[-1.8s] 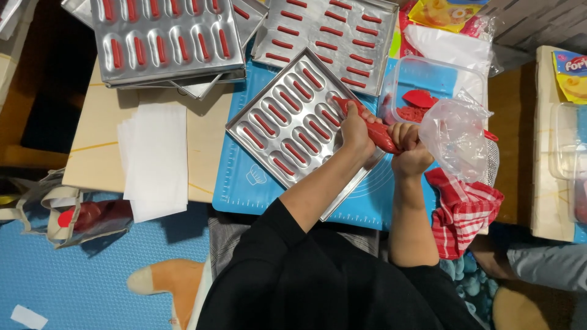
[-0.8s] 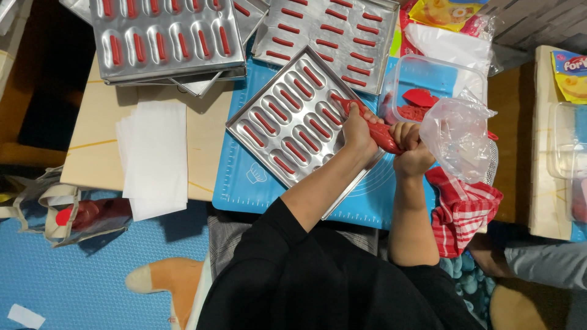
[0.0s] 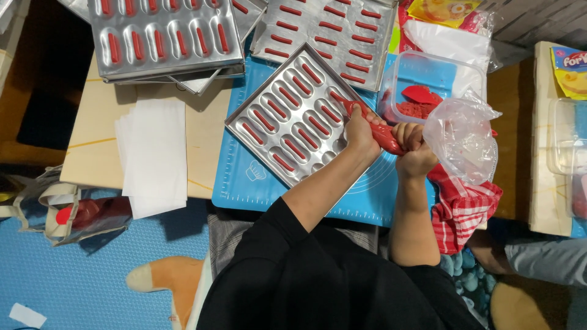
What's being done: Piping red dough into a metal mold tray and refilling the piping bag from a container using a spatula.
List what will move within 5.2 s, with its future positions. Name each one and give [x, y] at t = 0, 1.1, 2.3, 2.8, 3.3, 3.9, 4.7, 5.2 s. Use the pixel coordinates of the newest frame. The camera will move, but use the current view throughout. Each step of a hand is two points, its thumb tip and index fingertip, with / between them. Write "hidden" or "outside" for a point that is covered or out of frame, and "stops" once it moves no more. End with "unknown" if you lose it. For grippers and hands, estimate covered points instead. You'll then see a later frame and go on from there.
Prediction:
piping bag of red dough: [391, 143] [391, 146] [389, 160] [378, 180] [260, 195] [243, 191] stops
red spatula: [440, 104] [440, 104] [440, 104] [440, 104] [450, 118] [498, 99] [372, 117] [401, 112]
left hand: [351, 104]/[365, 112] [356, 108]/[370, 115] [360, 117]/[373, 125] [377, 148]/[360, 135] [249, 152]/[255, 138] [227, 151]/[240, 126] [230, 150]/[246, 153] [230, 151]/[250, 158]
right hand: [433, 126]/[417, 152] [431, 132]/[419, 156] [444, 163]/[413, 176] [388, 188]/[394, 177] [470, 146]/[476, 128] [531, 98]/[533, 102] [371, 112]/[377, 108] [407, 105]/[416, 99]

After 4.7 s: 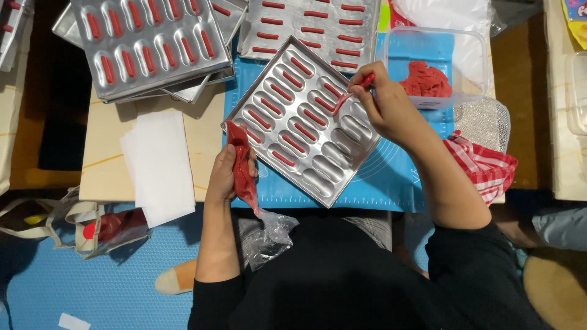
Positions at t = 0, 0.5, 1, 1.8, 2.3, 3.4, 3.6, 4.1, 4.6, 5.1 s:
red spatula: [354, 92] [381, 81] [368, 83] [460, 54] [463, 72] [354, 109] [359, 108] [347, 121] [344, 132] [340, 130]
left hand: [228, 145]/[244, 147] [227, 146]/[248, 151] [227, 147]/[248, 149] [228, 148]/[247, 148] [227, 148]/[244, 133] [225, 147]/[241, 151] [223, 146]/[240, 150] [222, 144]/[241, 149] [219, 144]/[237, 146] [218, 143]/[236, 145]
right hand: [353, 87]/[359, 83] [390, 74]/[397, 66] [369, 78]/[377, 71] [485, 39]/[496, 38] [482, 66]/[485, 62] [355, 102]/[364, 103] [362, 100]/[371, 103] [350, 120]/[359, 118] [350, 129]/[357, 128] [349, 127]/[355, 126]

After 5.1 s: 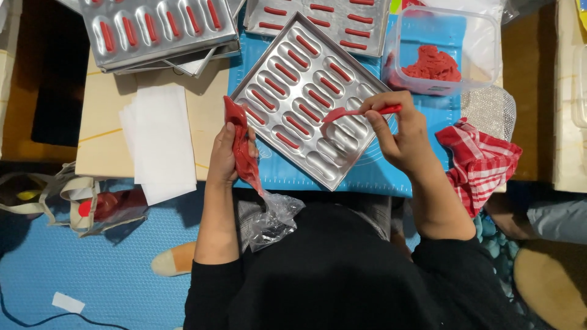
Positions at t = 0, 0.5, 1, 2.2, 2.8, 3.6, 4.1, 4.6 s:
red spatula: [360, 112] [328, 133] [316, 146] [337, 145] [334, 97] [287, 109] [276, 125] [297, 94]
right hand: [367, 110]/[373, 109] [327, 135]/[334, 134] [323, 159]/[322, 156] [342, 151]/[349, 146] [348, 96]/[354, 94] [293, 112]/[294, 108] [280, 129]/[279, 126] [307, 85]/[311, 82]

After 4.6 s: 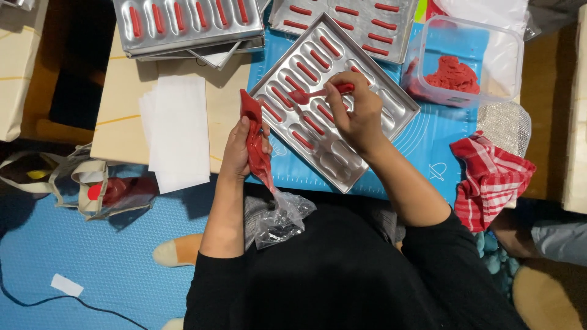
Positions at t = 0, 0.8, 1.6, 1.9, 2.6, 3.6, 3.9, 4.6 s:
piping bag of red dough: [259, 160] [258, 160] [257, 159] [255, 153] [304, 140] [348, 136] [358, 143] [325, 132]
red spatula: [321, 93] [314, 102] [529, 78] [495, 88] [504, 90] stops
left hand: [242, 116]/[258, 119] [241, 115]/[256, 119] [239, 118]/[257, 102] [225, 110]/[251, 93] [242, 109]/[265, 98] [369, 133]/[366, 129] [386, 154]/[376, 142] [304, 99]/[298, 101]
right hand: [328, 84]/[333, 82] [322, 98]/[328, 95] [567, 85]/[574, 86] [509, 105]/[512, 100] [415, 126]/[416, 124] [348, 152]/[368, 139] [360, 141]/[366, 137] [375, 144]/[370, 142]

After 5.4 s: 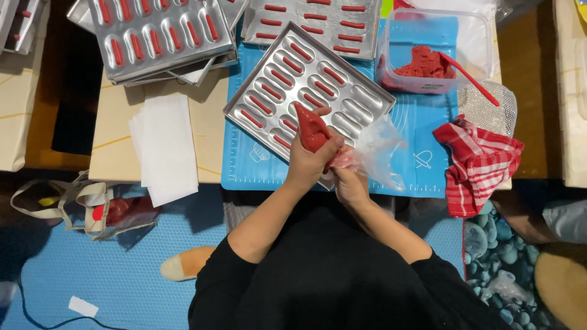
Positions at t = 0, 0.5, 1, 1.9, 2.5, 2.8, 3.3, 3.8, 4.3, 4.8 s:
piping bag of red dough: [326, 147] [328, 151] [312, 159] [355, 147] [357, 144] [349, 149] [313, 158] [326, 155] [312, 149] [303, 145]
metal mold tray: [309, 105] [309, 105] [309, 105] [309, 104] [309, 94] stops
left hand: [344, 142]/[326, 112] [354, 152]/[332, 127] [284, 122]/[279, 119] [271, 145]/[256, 147] [260, 121]/[258, 123] [293, 125]/[282, 113] [282, 113]/[286, 113] [342, 149]/[322, 121] [325, 139]/[310, 130] [259, 112]/[263, 121]
right hand: [329, 160]/[335, 156] [321, 160]/[325, 154] [317, 179]/[337, 144] [369, 156]/[356, 138] [369, 153]/[360, 132] [359, 160]/[355, 138] [312, 184]/[326, 170] [319, 159]/[345, 163] [333, 169]/[332, 149] [358, 154]/[343, 152]

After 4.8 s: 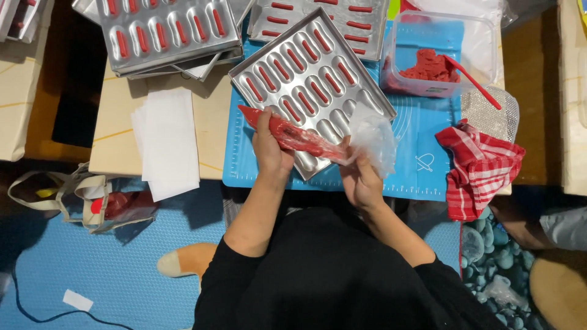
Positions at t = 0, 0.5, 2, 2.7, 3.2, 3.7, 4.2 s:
piping bag of red dough: [310, 143] [311, 150] [328, 147] [304, 142] [321, 140] [302, 134] [302, 139]
left hand: [267, 108]/[270, 118] [296, 116]/[296, 120] [323, 128]/[317, 132] [271, 116]/[270, 118] [316, 128]/[310, 126] [282, 117]/[284, 122] [266, 116]/[269, 119]
right hand: [365, 155]/[350, 152] [319, 162]/[333, 156] [321, 153]/[329, 149] [330, 151]/[331, 161] [321, 142]/[322, 143] [331, 142]/[342, 137] [322, 143]/[323, 144]

